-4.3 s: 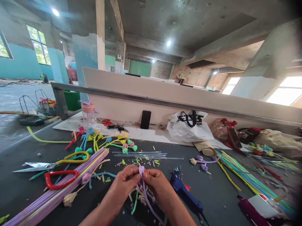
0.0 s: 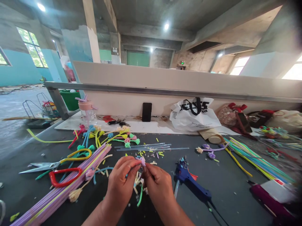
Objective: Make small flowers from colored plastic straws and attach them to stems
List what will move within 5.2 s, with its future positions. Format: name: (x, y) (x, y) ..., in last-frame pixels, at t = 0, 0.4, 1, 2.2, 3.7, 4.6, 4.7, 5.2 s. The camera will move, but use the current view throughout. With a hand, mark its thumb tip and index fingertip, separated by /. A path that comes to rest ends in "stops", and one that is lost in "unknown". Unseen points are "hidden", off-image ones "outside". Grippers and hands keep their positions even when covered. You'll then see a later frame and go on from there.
left hand: (137, 166)/(142, 163) (138, 165)/(138, 165) (140, 165)/(139, 167) (140, 167)/(139, 169) (134, 168)/(143, 160) (139, 167)/(139, 174) (137, 165)/(139, 169) (137, 167)/(143, 160)

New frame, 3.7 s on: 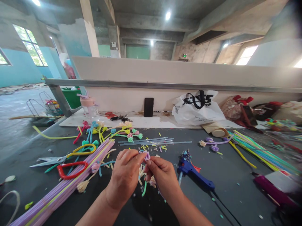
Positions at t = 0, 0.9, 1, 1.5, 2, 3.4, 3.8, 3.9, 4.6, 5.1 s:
left hand: (139, 161)/(147, 153) (143, 160)/(144, 166) (142, 158)/(143, 162) (142, 160)/(147, 153) (142, 159)/(145, 163) (142, 160)/(145, 164) (140, 160)/(146, 154) (141, 162)/(148, 154) (143, 163)/(148, 159) (142, 159)/(144, 163)

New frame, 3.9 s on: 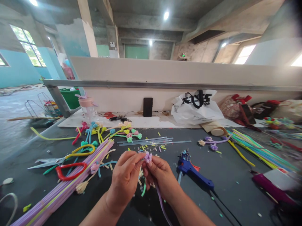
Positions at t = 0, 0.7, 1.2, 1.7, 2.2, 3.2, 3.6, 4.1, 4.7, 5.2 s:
left hand: (140, 162)/(146, 154) (142, 163)/(147, 159) (141, 159)/(143, 163) (143, 161)/(144, 166) (141, 161)/(143, 162) (144, 164)/(145, 169) (141, 161)/(145, 157) (139, 158)/(140, 157) (140, 160)/(143, 158) (139, 160)/(142, 159)
right hand: (148, 161)/(143, 167) (149, 159)/(146, 167) (146, 161)/(145, 170) (147, 161)/(146, 169) (150, 162)/(147, 169) (151, 162)/(150, 171) (151, 165)/(150, 175) (148, 161)/(145, 164) (148, 160)/(145, 170) (146, 162)/(144, 173)

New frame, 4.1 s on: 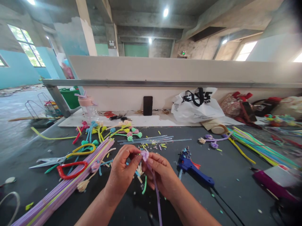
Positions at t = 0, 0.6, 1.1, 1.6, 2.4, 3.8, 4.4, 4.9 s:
left hand: (140, 156)/(140, 155) (141, 158)/(143, 156) (140, 158)/(142, 157) (140, 158)/(143, 157) (143, 160)/(144, 164) (144, 163)/(147, 167) (141, 158)/(145, 155) (141, 158)/(143, 159)
right hand: (148, 159)/(146, 162) (148, 158)/(145, 168) stops

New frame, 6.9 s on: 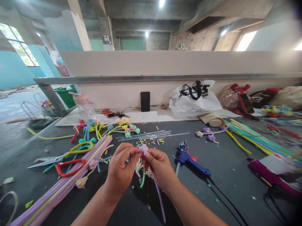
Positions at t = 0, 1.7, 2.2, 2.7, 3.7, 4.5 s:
light purple craft flower with long stem: (144, 150) (154, 140) (153, 141) (151, 144) (145, 147) (142, 148)
right hand: (144, 152)/(142, 160) (153, 144)/(151, 147) (152, 145)/(151, 147) (152, 147)/(147, 150) (147, 153)/(140, 160) (141, 152)/(139, 159)

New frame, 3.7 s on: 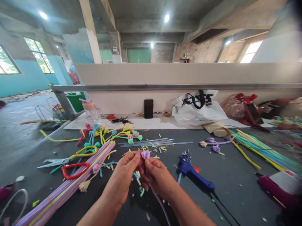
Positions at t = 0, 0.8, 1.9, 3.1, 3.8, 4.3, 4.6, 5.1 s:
light purple craft flower with long stem: (146, 154) (143, 155) (141, 158) (141, 159) (139, 162) (142, 159) stops
left hand: (143, 153)/(147, 154) (140, 155)/(141, 155) (136, 159)/(136, 161) (136, 160)/(136, 163) (134, 161)/(136, 168) (133, 161)/(137, 160) (134, 165)/(140, 162) (137, 166)/(140, 169)
right hand: (147, 160)/(141, 167) (142, 159)/(139, 166) (140, 162)/(141, 174) (141, 163)/(141, 174) (140, 167)/(141, 179) (144, 164)/(139, 168) (143, 166)/(139, 173) (144, 167)/(141, 174)

